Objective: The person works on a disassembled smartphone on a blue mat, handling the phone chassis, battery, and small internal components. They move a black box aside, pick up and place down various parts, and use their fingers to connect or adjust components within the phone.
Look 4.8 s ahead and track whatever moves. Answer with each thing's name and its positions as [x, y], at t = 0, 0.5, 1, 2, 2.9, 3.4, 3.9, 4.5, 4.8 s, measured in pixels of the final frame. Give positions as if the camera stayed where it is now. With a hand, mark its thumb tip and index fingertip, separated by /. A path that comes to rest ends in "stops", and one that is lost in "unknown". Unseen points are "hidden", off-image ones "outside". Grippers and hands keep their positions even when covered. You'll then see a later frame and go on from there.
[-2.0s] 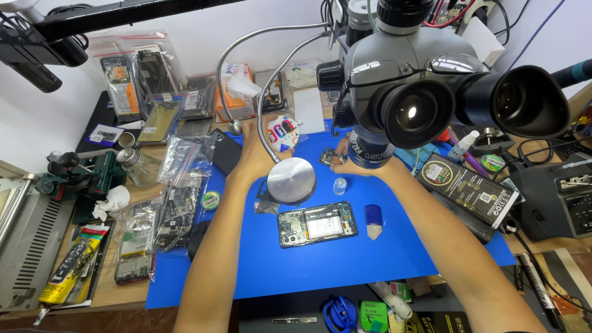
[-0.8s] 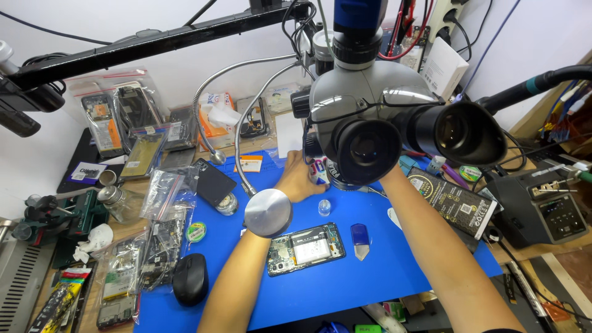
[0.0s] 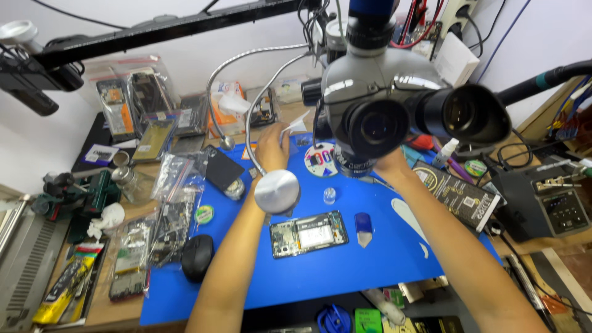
flat white box: [296, 125] [343, 250] [431, 297] [438, 288] stops
small green square case: [368, 320] [368, 320] [368, 320] [368, 320] [478, 282] [481, 285] stops
bunch of crumpled tissue and wipe wrappers: hidden outside outside outside [398, 323] [410, 311] [390, 302] [339, 311] [308, 307]
white cylindrical tool: [383, 305] [383, 305] [383, 305] [441, 311] [473, 324] stops
small teal round object: hidden hidden hidden hidden hidden [433, 307] [459, 308] [492, 309] [508, 310]
left hand: [288, 131]/[289, 127] [336, 293]/[341, 280] outside/[330, 300] outside/[309, 317] outside [399, 324]/[405, 313] [384, 312]/[391, 296] [342, 316]/[345, 299] [310, 309]/[314, 298]
right hand: [367, 143]/[369, 137] [367, 268]/[348, 259] [445, 308]/[439, 293] [454, 319]/[450, 296] [491, 280]/[494, 277] [433, 302]/[427, 290] [429, 315]/[422, 309] [394, 317]/[392, 313] [483, 303]/[488, 296]

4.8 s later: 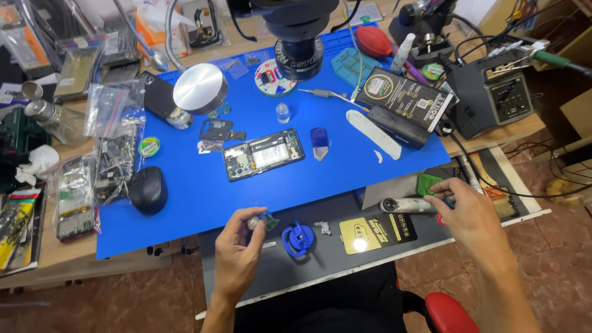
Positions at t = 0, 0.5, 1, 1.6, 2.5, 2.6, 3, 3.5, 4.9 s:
flat black box with gold emblem: [404, 100] [401, 98] [402, 108] [395, 103] [289, 178] [289, 178] [286, 177] [297, 184] outside
bunch of crumpled tissue and wipe wrappers: [262, 221] [280, 221] [256, 228] [272, 222] [259, 205] [259, 205] [255, 207] [260, 210] [233, 193]
small teal round object: [450, 202] [435, 83] [433, 69] hidden hidden hidden hidden hidden hidden
left hand: [263, 222]/[267, 212] [281, 222]/[294, 213] [272, 219]/[266, 223] [289, 213]/[288, 211] [277, 193]/[277, 183] [276, 192]/[276, 182] [272, 192]/[273, 183] [278, 197]/[281, 178] [238, 170]/[241, 162]
right hand: [429, 200]/[434, 194] [418, 93]/[425, 73] [438, 83]/[446, 85] [400, 105]/[406, 92] [345, 194]/[349, 187] [350, 209]/[346, 205] [325, 187]/[324, 184] [304, 187]/[303, 180] outside

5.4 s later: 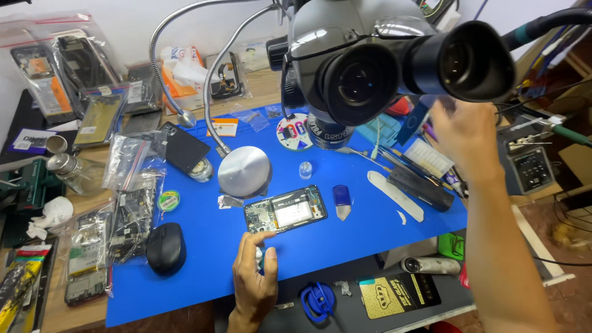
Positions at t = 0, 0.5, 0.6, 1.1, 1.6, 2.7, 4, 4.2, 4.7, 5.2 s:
disassembled smartphone chassis: [286, 212] [286, 212] [286, 212] [286, 212] [286, 212] [280, 214] [282, 234] [279, 219] [274, 237] [276, 239]
bunch of crumpled tissue and wipe wrappers: [260, 259] [237, 271] [237, 269] [249, 261] hidden hidden [207, 226] stops
long dark gray sleeve: [421, 188] [415, 188] [415, 188] [426, 197] [427, 203] stops
left hand: [270, 250]/[277, 238] [251, 254]/[253, 255] [251, 251]/[252, 252] [261, 250]/[265, 243] [253, 200]/[257, 192] [233, 213]/[218, 193] [219, 256]/[205, 232] [254, 256]/[238, 219] [279, 241]/[281, 214] [285, 242]/[288, 225]
right hand: [436, 102]/[429, 94] [406, 200]/[417, 174] [412, 198]/[421, 179] [417, 205]/[436, 187] [345, 181]/[344, 169] [292, 233]/[282, 199] [293, 262]/[285, 211] [285, 245]/[288, 206] [299, 222]/[303, 252] [286, 226]/[299, 252]

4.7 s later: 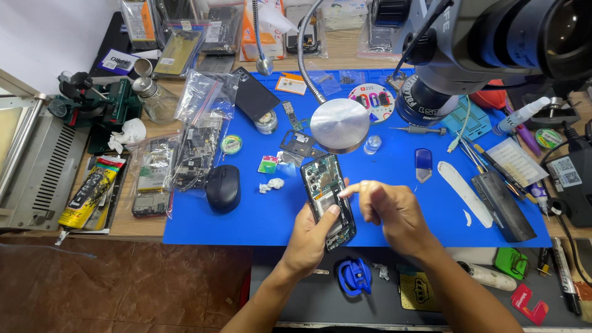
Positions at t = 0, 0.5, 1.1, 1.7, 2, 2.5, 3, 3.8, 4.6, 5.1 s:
disassembled smartphone chassis: [328, 202] [333, 203] [333, 204] [326, 188] [326, 188] [329, 188] [326, 188] [325, 187] [322, 188] [335, 192]
left hand: [336, 206]/[341, 181] [340, 209]/[345, 193] [340, 209]/[345, 191] [324, 180]/[324, 168] [321, 172]/[320, 164] [312, 178]/[323, 167] [315, 179]/[323, 170] [315, 177]/[321, 165] [312, 179]/[319, 163] [330, 202]/[329, 156]
right hand: [378, 189]/[367, 222] [361, 190]/[360, 221] [360, 171]/[359, 202] [344, 206]/[337, 188] [344, 206]/[339, 186] [348, 202]/[342, 184] [346, 204]/[340, 189] [344, 206]/[341, 188] [342, 210]/[340, 191] [357, 199]/[346, 181]

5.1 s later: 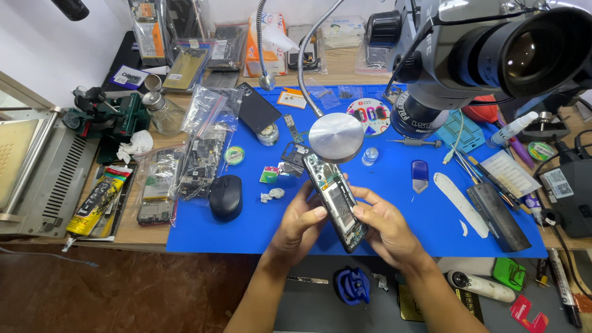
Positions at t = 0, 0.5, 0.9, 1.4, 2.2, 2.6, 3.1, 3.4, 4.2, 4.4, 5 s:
disassembled smartphone chassis: [335, 201] [328, 189] [327, 185] [328, 195] [345, 198] [346, 198] [346, 197] [346, 197] [350, 199] stops
left hand: [329, 209]/[329, 166] [338, 215]/[320, 168] [333, 199]/[315, 160] [335, 223]/[326, 172] [351, 206]/[326, 154] [351, 204]/[325, 153] [352, 205]/[324, 153] [351, 204]/[325, 153] [356, 207]/[327, 155] [362, 213]/[331, 157] [364, 213]/[334, 158]
right hand: [356, 208]/[345, 191] [339, 224]/[341, 187] [338, 216]/[335, 189] [335, 234]/[331, 184] [346, 218]/[342, 180] [347, 218]/[345, 180] [347, 218]/[345, 180] [347, 218]/[344, 180] [354, 219]/[350, 182] [353, 226]/[349, 185] [351, 228]/[347, 184]

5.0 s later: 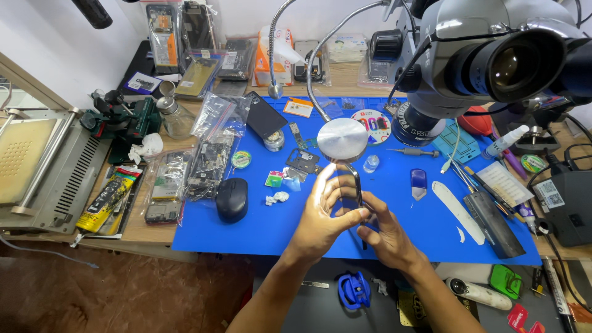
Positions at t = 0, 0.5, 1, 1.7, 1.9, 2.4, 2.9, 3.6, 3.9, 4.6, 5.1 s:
disassembled smartphone chassis: [354, 203] [353, 203] [354, 201] [350, 204] [318, 195] [281, 208] [249, 217] [298, 201] [302, 198] stops
small black plastic phone part: hidden hidden hidden hidden hidden [321, 172] [324, 173] [354, 190] stops
left hand: [366, 213]/[338, 162] [367, 213]/[337, 161] [370, 211]/[339, 161] [344, 201]/[330, 170] [334, 205]/[324, 172] [293, 209]/[271, 174] [252, 217]/[249, 185] [312, 214]/[295, 172] [313, 206]/[302, 170] [307, 199]/[303, 178] [306, 200]/[304, 177]
right hand: [354, 228]/[351, 187] [360, 228]/[356, 190] [368, 225]/[364, 194] [360, 211]/[358, 195] [329, 228]/[340, 195] [352, 203]/[347, 190] [327, 180]/[333, 177] [339, 214]/[328, 209] [345, 206]/[334, 195] [343, 208]/[336, 203] [344, 209]/[338, 204]

